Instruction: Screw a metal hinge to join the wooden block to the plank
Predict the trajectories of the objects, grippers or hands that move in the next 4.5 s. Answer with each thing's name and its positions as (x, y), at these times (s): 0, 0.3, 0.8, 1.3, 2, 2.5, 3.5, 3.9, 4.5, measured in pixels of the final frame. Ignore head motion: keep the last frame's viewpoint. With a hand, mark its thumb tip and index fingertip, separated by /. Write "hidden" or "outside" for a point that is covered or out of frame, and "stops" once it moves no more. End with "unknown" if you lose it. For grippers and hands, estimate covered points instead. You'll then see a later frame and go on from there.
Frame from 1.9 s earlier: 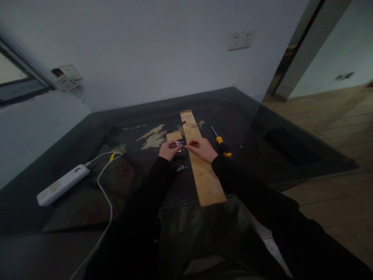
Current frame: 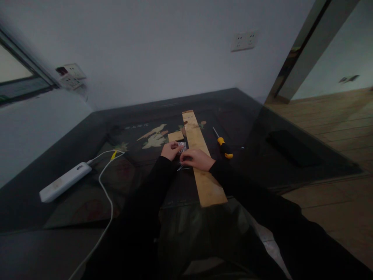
small metal hinge: (182, 146) (183, 144) (184, 145) (188, 146) (191, 149) (188, 145) (188, 140) stops
small metal screw: (181, 160) (184, 151) hidden hidden hidden hidden hidden hidden hidden
left hand: (187, 146)/(181, 147) (189, 146)/(181, 148) (187, 143)/(182, 145) (191, 146)/(187, 146) (194, 149)/(187, 147) (192, 143)/(185, 143) (193, 142)/(188, 142) (193, 142)/(187, 139) (194, 141)/(190, 138)
right hand: (182, 163)/(182, 164) (184, 155)/(185, 152) (194, 142)/(193, 139) (192, 141)/(191, 137) (190, 146)/(188, 138) (200, 135)/(197, 129) (199, 138)/(199, 128) (199, 138)/(199, 126) (197, 140)/(196, 128)

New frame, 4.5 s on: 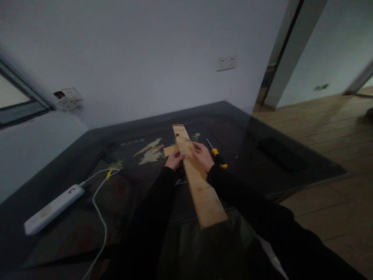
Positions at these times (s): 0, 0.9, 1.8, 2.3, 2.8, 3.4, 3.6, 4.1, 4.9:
right hand: (191, 153)/(190, 142) (183, 154)/(186, 140) (188, 143)/(186, 140) (183, 148)/(181, 147) (183, 151)/(180, 150) stops

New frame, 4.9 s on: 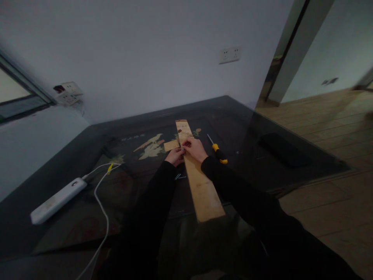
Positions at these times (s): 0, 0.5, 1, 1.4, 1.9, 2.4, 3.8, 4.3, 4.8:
yellow and black screwdriver: (216, 149) (216, 149) (216, 149) (215, 148) (213, 148) (202, 120) (206, 130) (201, 129) (186, 124)
right hand: (184, 147)/(182, 146) (184, 147)/(182, 147) (184, 148)/(183, 147) (198, 147)/(196, 141) (214, 157)/(214, 144) (208, 123)/(213, 115) (213, 121)/(215, 118) (205, 121)/(207, 110) (183, 117)/(181, 111)

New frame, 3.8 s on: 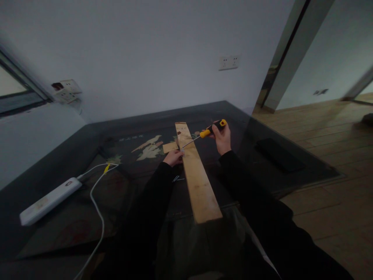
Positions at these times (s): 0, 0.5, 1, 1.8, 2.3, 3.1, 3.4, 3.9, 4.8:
yellow and black screwdriver: (206, 133) (202, 132) (187, 127) stops
right hand: (212, 125)/(215, 122) (206, 124)/(208, 115) (184, 120)/(182, 114) (181, 117)/(182, 114) (181, 118)/(183, 114) (178, 109)/(186, 107) (181, 119)/(182, 115) (182, 117)/(184, 113) (180, 113)/(185, 110)

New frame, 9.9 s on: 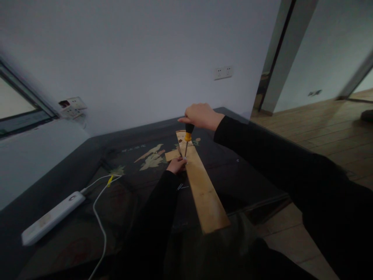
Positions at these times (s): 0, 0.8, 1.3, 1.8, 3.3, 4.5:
right hand: (180, 121)/(188, 118) (182, 125)/(185, 120) (179, 119)/(189, 119) (182, 120)/(188, 119) (185, 128)/(184, 120) (181, 122)/(189, 121)

